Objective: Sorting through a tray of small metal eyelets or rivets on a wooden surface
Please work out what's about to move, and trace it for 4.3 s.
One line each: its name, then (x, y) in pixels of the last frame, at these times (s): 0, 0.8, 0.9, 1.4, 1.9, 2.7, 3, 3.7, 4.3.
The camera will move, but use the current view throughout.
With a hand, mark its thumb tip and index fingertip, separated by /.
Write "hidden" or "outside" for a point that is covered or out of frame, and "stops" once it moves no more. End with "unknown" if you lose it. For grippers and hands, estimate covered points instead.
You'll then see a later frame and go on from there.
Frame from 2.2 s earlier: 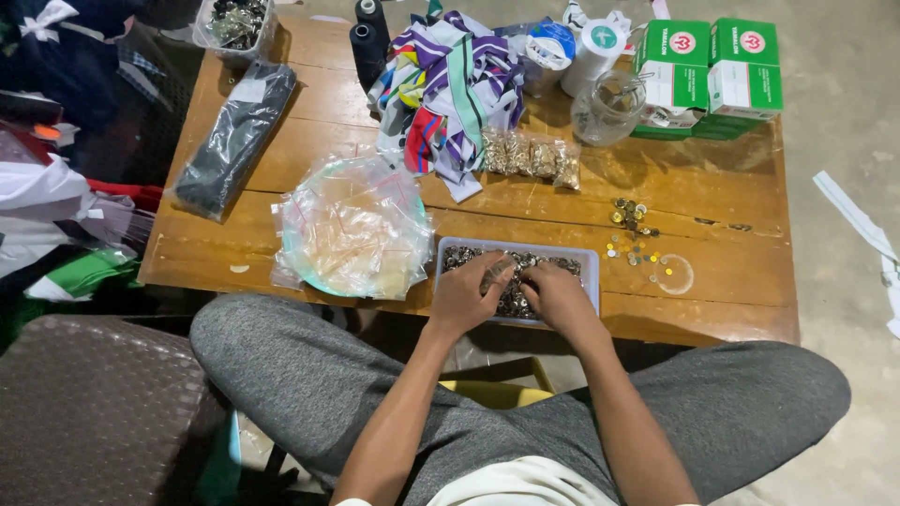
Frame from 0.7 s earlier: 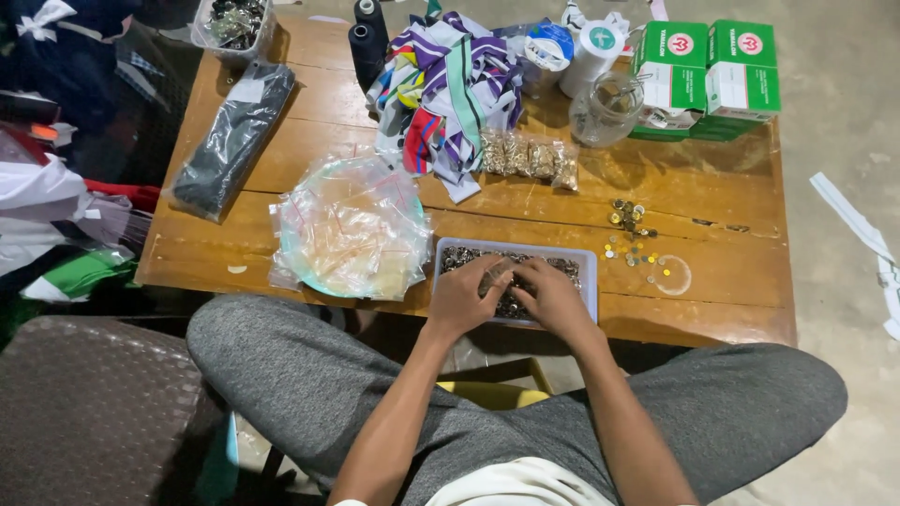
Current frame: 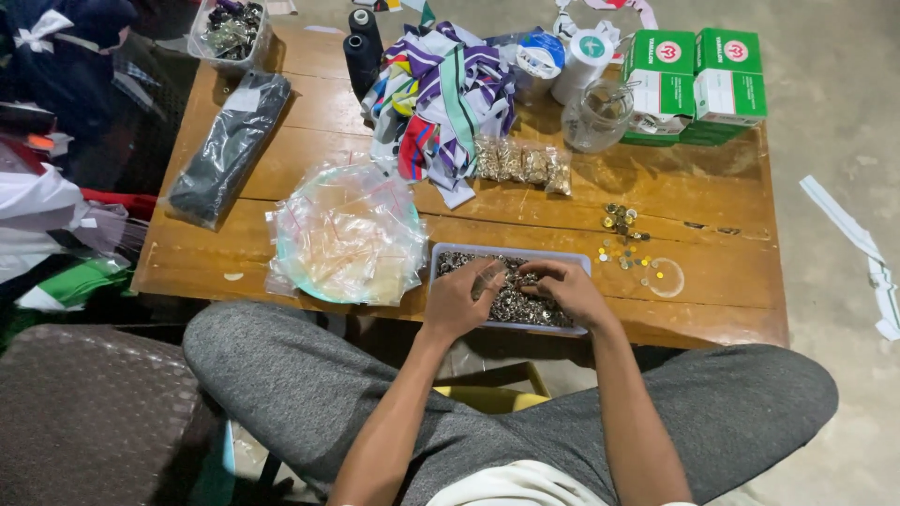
left hand: (506, 278)/(502, 267) (505, 278)/(500, 266) (506, 279)/(501, 264) (500, 286)/(499, 268) (507, 281)/(500, 265) (507, 281)/(501, 267) (506, 291)/(505, 271) (504, 277)/(501, 266) (490, 268)/(493, 262)
right hand: (538, 293)/(519, 273) (522, 284)/(520, 271) (521, 288)/(518, 276) (508, 269)/(509, 256) (517, 286)/(511, 277) (521, 283)/(522, 269) (513, 280)/(513, 270) (524, 318)/(529, 275) (516, 299)/(513, 272)

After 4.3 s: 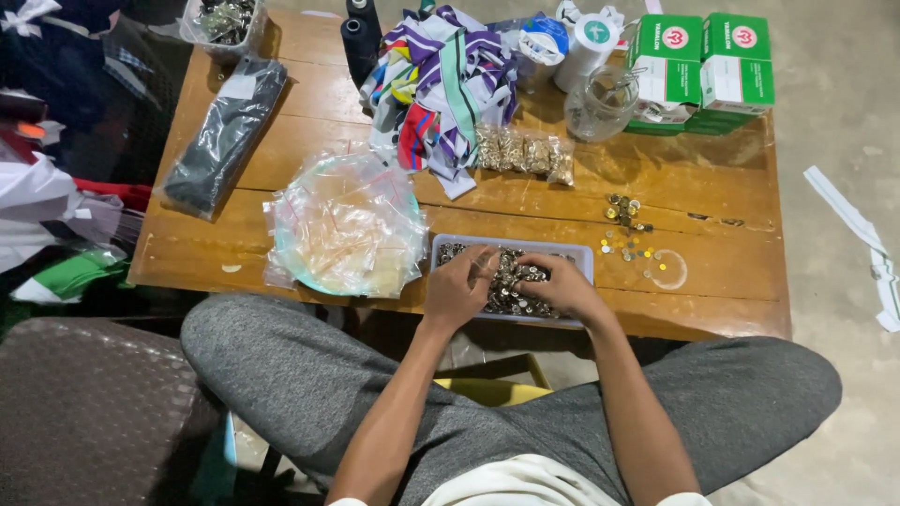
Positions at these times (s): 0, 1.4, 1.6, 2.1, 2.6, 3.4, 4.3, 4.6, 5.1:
left hand: (490, 259)/(493, 253) (494, 260)/(493, 252) (497, 259)/(497, 255) (498, 274)/(501, 263) (498, 263)/(502, 253) (500, 266)/(500, 254) (504, 277)/(500, 259) (492, 261)/(498, 250) (505, 266)/(483, 237)
right hand: (516, 290)/(513, 263) (534, 278)/(531, 269) (534, 266)/(534, 259) (528, 267)/(519, 258) (533, 285)/(526, 270) (536, 284)/(527, 265) (526, 266)/(525, 249) (543, 272)/(536, 262) (524, 279)/(515, 266)

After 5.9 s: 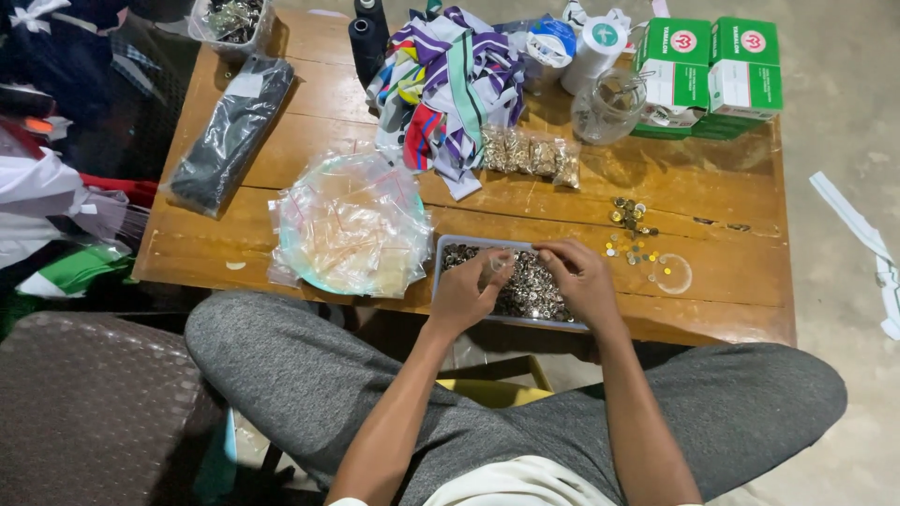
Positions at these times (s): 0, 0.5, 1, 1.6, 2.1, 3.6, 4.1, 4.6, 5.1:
right hand: (537, 256)/(531, 248) (525, 288)/(521, 278) (530, 282)/(532, 272) (528, 279)/(523, 267) (533, 269)/(533, 254) (517, 269)/(515, 266) (520, 273)/(511, 263) (531, 260)/(533, 247) (547, 259)/(541, 248)

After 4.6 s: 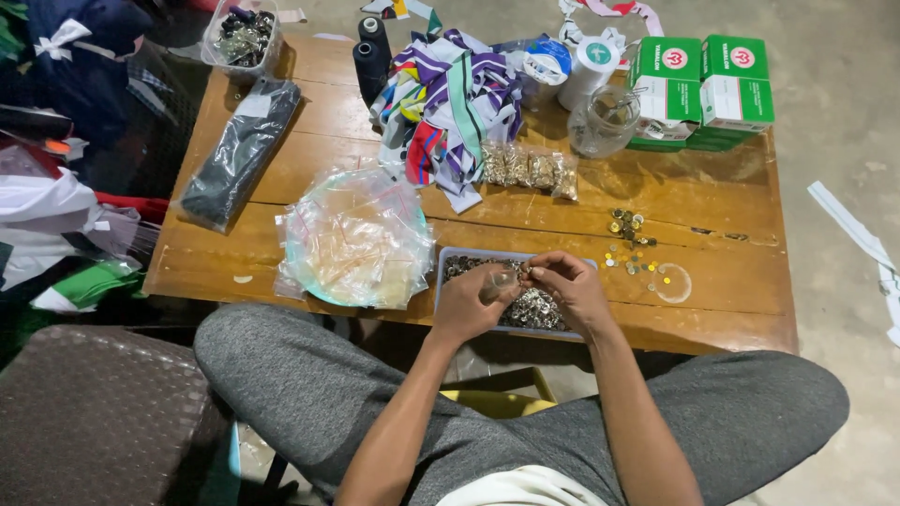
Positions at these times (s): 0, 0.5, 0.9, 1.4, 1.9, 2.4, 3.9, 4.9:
left hand: (520, 291)/(510, 272) (513, 286)/(508, 272) (504, 276)/(499, 272) (510, 276)/(500, 267) (510, 278)/(500, 266) (509, 278)/(501, 267) (518, 295)/(511, 274) (520, 296)/(514, 275)
right hand: (532, 271)/(533, 257) (547, 269)/(542, 259) (523, 295)/(517, 280) (542, 293)/(529, 266) (532, 286)/(528, 267) (527, 287)/(530, 274) (535, 283)/(520, 268) (527, 277)/(517, 267)

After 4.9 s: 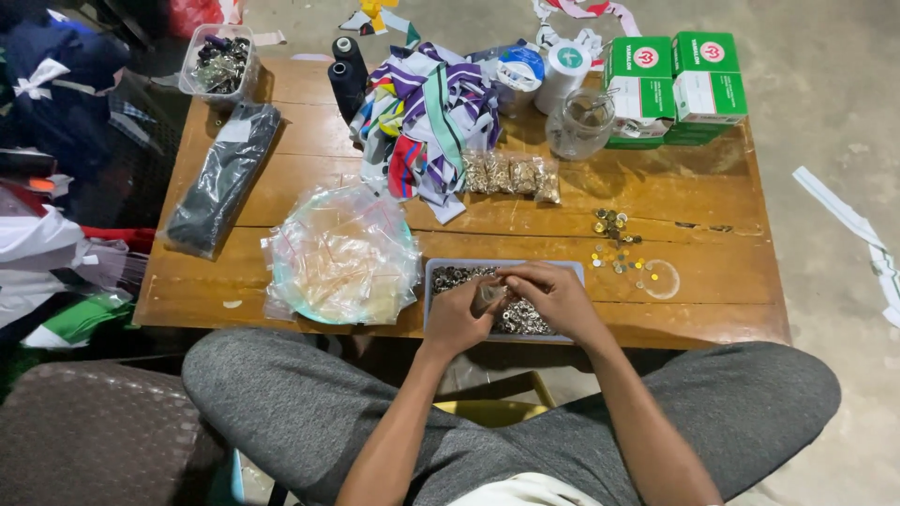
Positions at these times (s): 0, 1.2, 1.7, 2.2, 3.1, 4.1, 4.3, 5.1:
left hand: (505, 303)/(497, 283) (503, 297)/(499, 284) (505, 295)/(499, 283) (504, 293)/(498, 283) (501, 295)/(496, 284) (502, 293)/(497, 284) (504, 296)/(498, 283) (499, 293)/(486, 263)
right hand: (509, 284)/(498, 275) (507, 297)/(515, 271) (517, 299)/(510, 289) (508, 296)/(507, 296) (521, 296)/(513, 284) (530, 296)/(519, 285) (532, 289)/(521, 279) (547, 284)/(538, 271)

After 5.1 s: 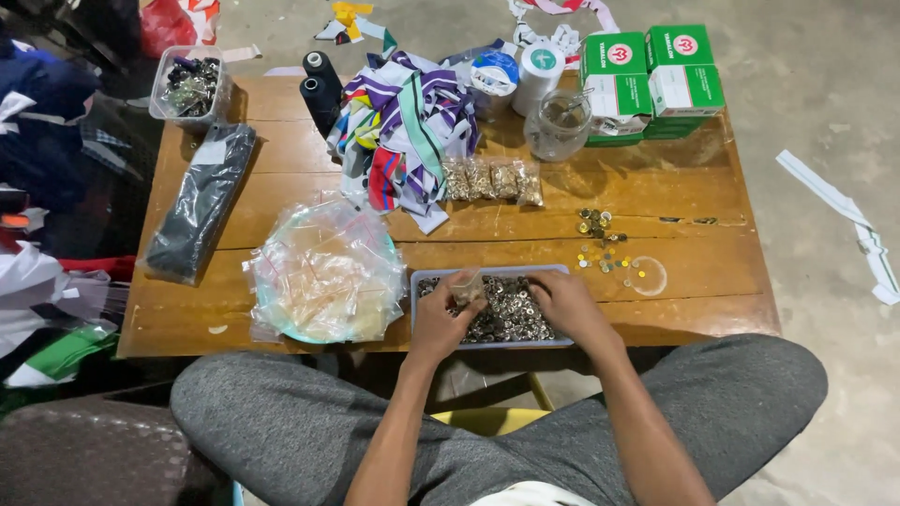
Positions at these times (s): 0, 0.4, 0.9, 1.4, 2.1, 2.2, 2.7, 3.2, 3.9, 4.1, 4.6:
left hand: (485, 302)/(470, 272) (480, 300)/(459, 270) (470, 290)/(456, 273) (474, 294)/(462, 271) (485, 303)/(469, 285) (485, 297)/(470, 281) (470, 294)/(470, 290) stops
right hand: (533, 288)/(524, 276) (502, 307)/(496, 289) (520, 307)/(500, 282) (509, 303)/(503, 292) (514, 304)/(506, 292) (515, 307)/(506, 299) (512, 285)/(506, 277) (519, 298)/(513, 281) (522, 289)/(517, 278) stops

